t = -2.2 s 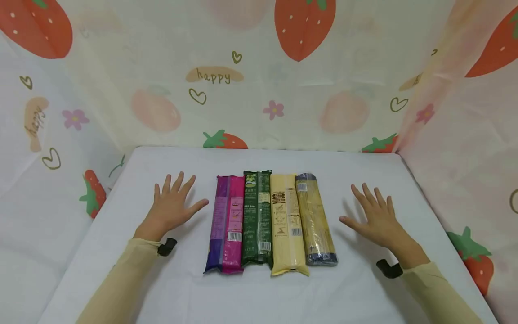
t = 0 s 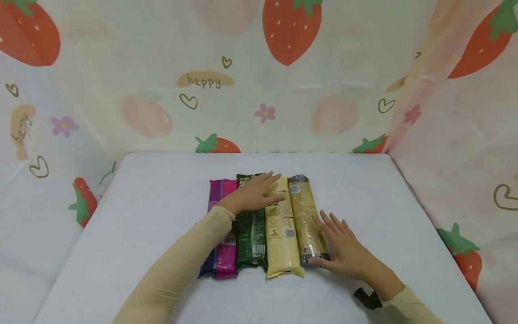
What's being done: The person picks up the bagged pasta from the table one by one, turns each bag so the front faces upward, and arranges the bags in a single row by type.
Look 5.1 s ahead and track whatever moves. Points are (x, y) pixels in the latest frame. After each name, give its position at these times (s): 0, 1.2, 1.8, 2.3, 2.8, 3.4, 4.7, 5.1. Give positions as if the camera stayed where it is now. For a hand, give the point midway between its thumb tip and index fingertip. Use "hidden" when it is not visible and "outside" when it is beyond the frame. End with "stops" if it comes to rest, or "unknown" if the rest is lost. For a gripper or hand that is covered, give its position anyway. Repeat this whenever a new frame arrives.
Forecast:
clear spaghetti bag with navy ends: (307, 220) (307, 220) (307, 221) (309, 218) (305, 211) (302, 209) (308, 202) (311, 203)
left hand: (277, 184) (294, 181) (294, 182) (289, 178) (288, 173) (284, 174) (285, 165) (290, 168)
right hand: (304, 232) (303, 236) (305, 236) (307, 235) (307, 229) (304, 224) (314, 221) (314, 221)

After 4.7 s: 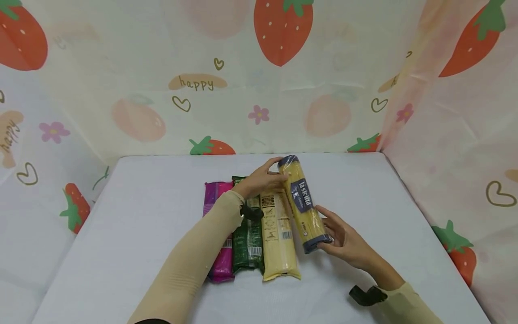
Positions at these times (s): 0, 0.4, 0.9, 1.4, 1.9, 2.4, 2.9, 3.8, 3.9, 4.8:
clear spaghetti bag with navy ends: (303, 202) (306, 203) (312, 203) (315, 199) stops
left hand: (280, 166) (285, 169) (293, 173) (297, 176) (300, 175) (289, 176) (270, 179) (269, 186) stops
right hand: (310, 222) (310, 222) (314, 220) (318, 213) (323, 213) (320, 215) (307, 213) (273, 237) (272, 240) (273, 243)

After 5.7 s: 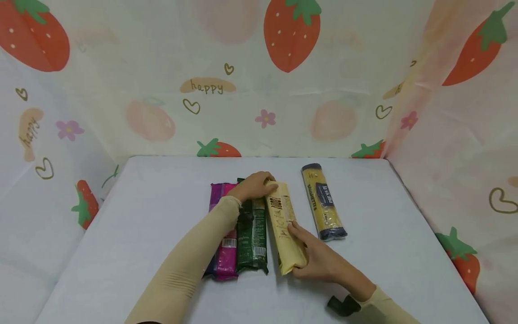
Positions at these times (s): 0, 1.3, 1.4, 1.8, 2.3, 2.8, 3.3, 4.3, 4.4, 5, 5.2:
yellow pasta bag: (285, 226) (286, 219) (287, 219) (289, 215) (288, 211) stops
left hand: (273, 182) (264, 179) (264, 179) (267, 176) (266, 171) (265, 173) (265, 175) (262, 173) stops
right hand: (285, 240) (288, 230) (288, 229) (290, 227) (289, 225) (289, 224) (288, 227) (291, 225) stops

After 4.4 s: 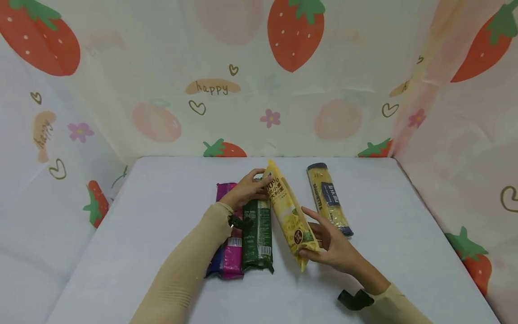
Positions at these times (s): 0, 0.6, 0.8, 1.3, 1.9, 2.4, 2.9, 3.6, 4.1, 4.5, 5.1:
left hand: (266, 173) (266, 171) (266, 172) (266, 173) (268, 174) (275, 175) (280, 176) (281, 174) (282, 175) (280, 177) (269, 176)
right hand: (296, 224) (296, 224) (297, 223) (300, 222) (295, 226) (295, 226) (297, 223) (296, 217) (298, 218) (299, 219) (293, 213)

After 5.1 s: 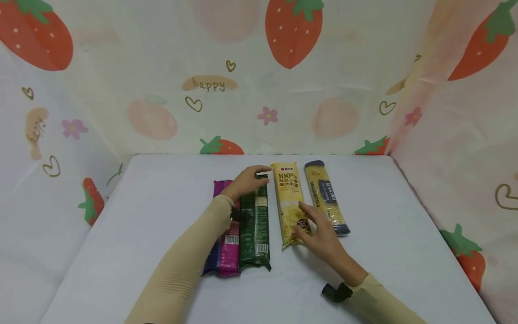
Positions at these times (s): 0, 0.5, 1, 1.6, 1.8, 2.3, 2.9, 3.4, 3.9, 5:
green pasta bag with red label: (255, 221) (255, 221) (255, 221) (255, 221) (255, 221) (253, 221) (254, 221) (256, 220) (257, 217) (261, 207)
left hand: (266, 174) (254, 177) (251, 180) (250, 181) (250, 181) (250, 183) (251, 184) (253, 181) (254, 177) (250, 165)
right hand: (290, 211) (273, 219) (264, 224) (254, 230) (253, 233) (248, 236) (250, 238) (253, 237) (256, 233) (260, 226)

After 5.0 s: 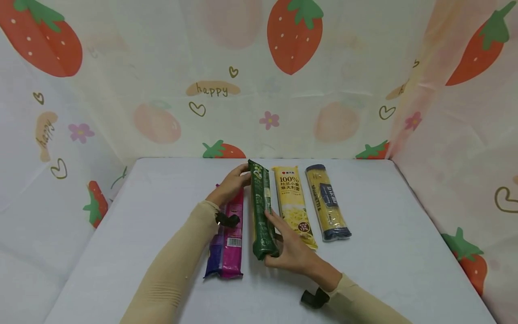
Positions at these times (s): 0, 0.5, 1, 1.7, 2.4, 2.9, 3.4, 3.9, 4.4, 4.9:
right hand: (261, 228) (263, 227) (263, 226) (268, 221) (270, 219) (268, 220) (268, 221) (266, 222) (264, 220) (262, 218)

